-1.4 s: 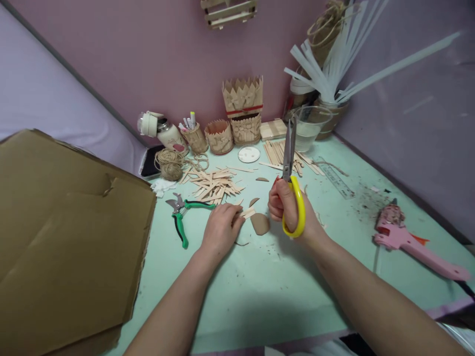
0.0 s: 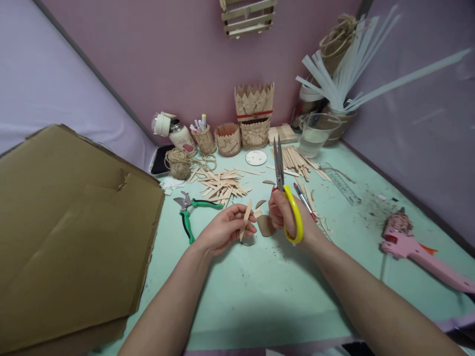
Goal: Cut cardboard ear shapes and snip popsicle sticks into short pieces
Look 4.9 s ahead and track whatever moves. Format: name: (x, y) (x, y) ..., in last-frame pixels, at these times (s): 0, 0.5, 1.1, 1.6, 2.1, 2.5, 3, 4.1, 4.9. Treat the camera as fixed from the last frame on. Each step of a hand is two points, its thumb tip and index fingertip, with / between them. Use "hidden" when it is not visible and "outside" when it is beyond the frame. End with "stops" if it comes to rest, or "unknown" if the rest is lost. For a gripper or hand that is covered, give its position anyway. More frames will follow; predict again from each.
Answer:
scissors with yellow and red handles: (285, 192) (280, 195) (278, 198) (272, 199) (274, 196) (278, 194) (276, 200) (273, 175) (273, 175)
green and black pruning shears: (190, 210) (190, 210) (190, 210) (190, 210) (190, 210) (190, 210) (181, 199) (231, 199) (249, 218)
pointed popsicle stick: (246, 220) (227, 198) hidden hidden hidden hidden hidden hidden hidden
wooden popsicle stick piece: hidden hidden (218, 186) (223, 195) (220, 198) (179, 209) (172, 203) (216, 198) (228, 214)
left hand: (255, 220)/(253, 215) (229, 199)/(229, 201) (218, 188)/(219, 188) (227, 191)/(227, 194) (224, 196)/(227, 198) (183, 212)/(180, 213) (180, 206)/(172, 204) (226, 214)/(222, 203) (256, 223)/(237, 211)
right hand: (273, 189)/(278, 208) (268, 193)/(275, 212) (266, 200)/(273, 216) (263, 200)/(271, 218) (263, 203)/(274, 209) (280, 202)/(282, 199) (283, 204)/(286, 205) (253, 202)/(254, 192) (234, 262)/(258, 201)

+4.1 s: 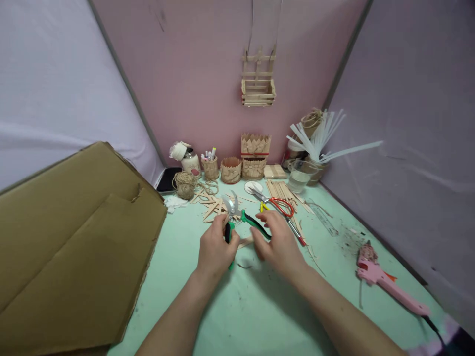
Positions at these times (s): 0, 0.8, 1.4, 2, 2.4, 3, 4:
green and black pruning shears: (237, 220) (253, 236) (258, 251) (260, 257) (260, 259) (259, 261) outside
wooden popsicle stick piece: (225, 218) (237, 231) (230, 225) (237, 236) (237, 239) (238, 240) (300, 316)
left hand: (233, 232)/(230, 222) (260, 240)/(244, 229) (235, 225)/(234, 233) (241, 235)/(242, 241) (243, 237)/(243, 246) (244, 239)/(245, 246) (310, 321)/(308, 331)
right hand: (257, 223)/(257, 215) (239, 278)/(258, 225) (277, 282)/(252, 258) (277, 292)/(252, 263) (277, 295)/(253, 264) (276, 299)/(252, 261) outside

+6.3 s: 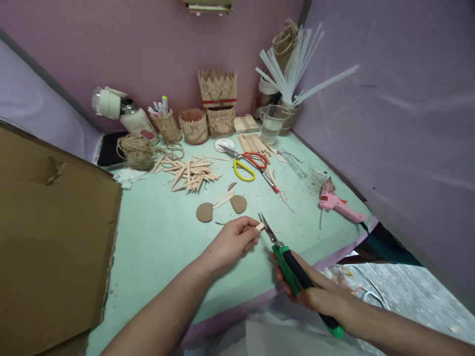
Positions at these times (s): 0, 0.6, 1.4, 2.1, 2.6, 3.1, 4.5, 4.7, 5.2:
green and black pruning shears: hidden (288, 266) (280, 190) (273, 194) (271, 193) (271, 194) (286, 214) (289, 214) (292, 212)
wooden popsicle stick piece: (258, 228) (262, 238) (239, 216) (222, 199) stops
left hand: (260, 231)/(263, 231) (266, 240)/(266, 242) unknown

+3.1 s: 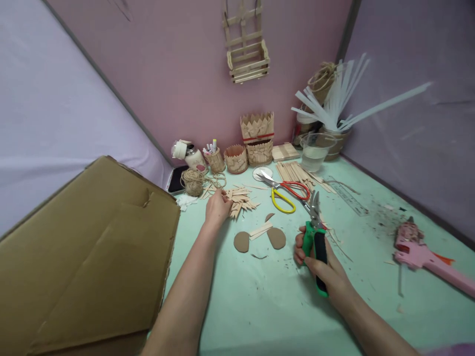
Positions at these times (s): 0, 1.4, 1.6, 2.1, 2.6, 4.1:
green and black pruning shears: (315, 232) (336, 261) (340, 262) (344, 260) stops
left hand: (229, 202)/(228, 195) (213, 192)/(218, 186) (216, 195)/(218, 190) (226, 198)/(231, 194) (221, 198)/(226, 201) (230, 194)/(234, 195)
right hand: (303, 251)/(302, 230) (330, 284)/(320, 255) (333, 285)/(321, 255) (340, 286)/(325, 254) stops

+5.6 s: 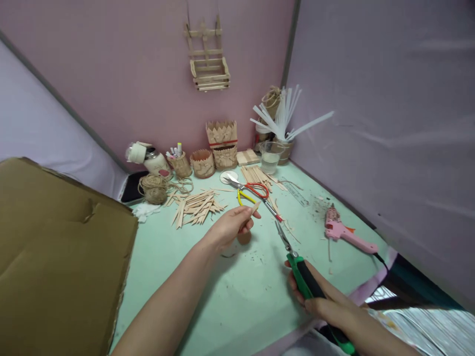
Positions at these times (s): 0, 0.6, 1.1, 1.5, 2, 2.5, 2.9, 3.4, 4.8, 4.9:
green and black pruning shears: (298, 266) (303, 272) (303, 273) (301, 271) (305, 276) (305, 278) (306, 280) (321, 308) (324, 283) (324, 283)
wooden popsicle stick piece: (253, 210) (271, 229) (276, 240) (276, 241) (279, 246) (281, 246) (281, 248) (290, 270) (288, 244) (288, 244)
left hand: (255, 206)/(259, 217) (276, 228)/(271, 236) (285, 237)/(283, 243) (278, 241)/(283, 245) (283, 248)/(286, 252) (284, 247)/(288, 251) (287, 249)/(289, 254) (297, 275)/(294, 278) (284, 247)/(287, 251) (284, 246)/(287, 250)
right hand: (306, 300)/(289, 274) (313, 312)/(299, 291) (312, 312)/(300, 292) (314, 312)/(303, 294) (319, 321)/(308, 305) (318, 320)/(297, 290) (315, 319)/(299, 293) (337, 355)/(325, 339) (339, 322)/(313, 289) (339, 323)/(311, 288)

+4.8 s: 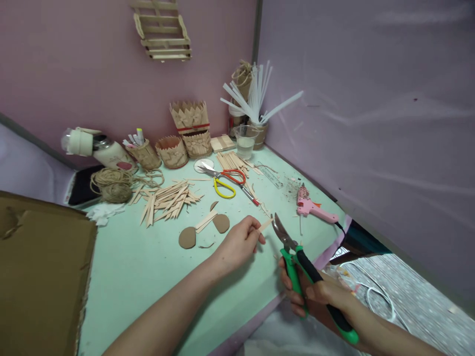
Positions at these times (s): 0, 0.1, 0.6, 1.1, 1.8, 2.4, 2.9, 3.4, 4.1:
green and black pruning shears: (295, 258) (295, 258) (293, 262) (291, 263) (287, 266) (287, 267) (296, 285) (296, 242) (268, 219)
wooden popsicle stick piece: (263, 227) (263, 228) (255, 219) (262, 234) (263, 237) (264, 238) (270, 253) (242, 236) (210, 218)
left hand: (259, 231)/(263, 234) (259, 230)/(262, 234) (257, 216)/(257, 229) (268, 230)/(266, 238) (267, 234)/(268, 246) (268, 236)/(268, 247) (277, 251)/(274, 262) unknown

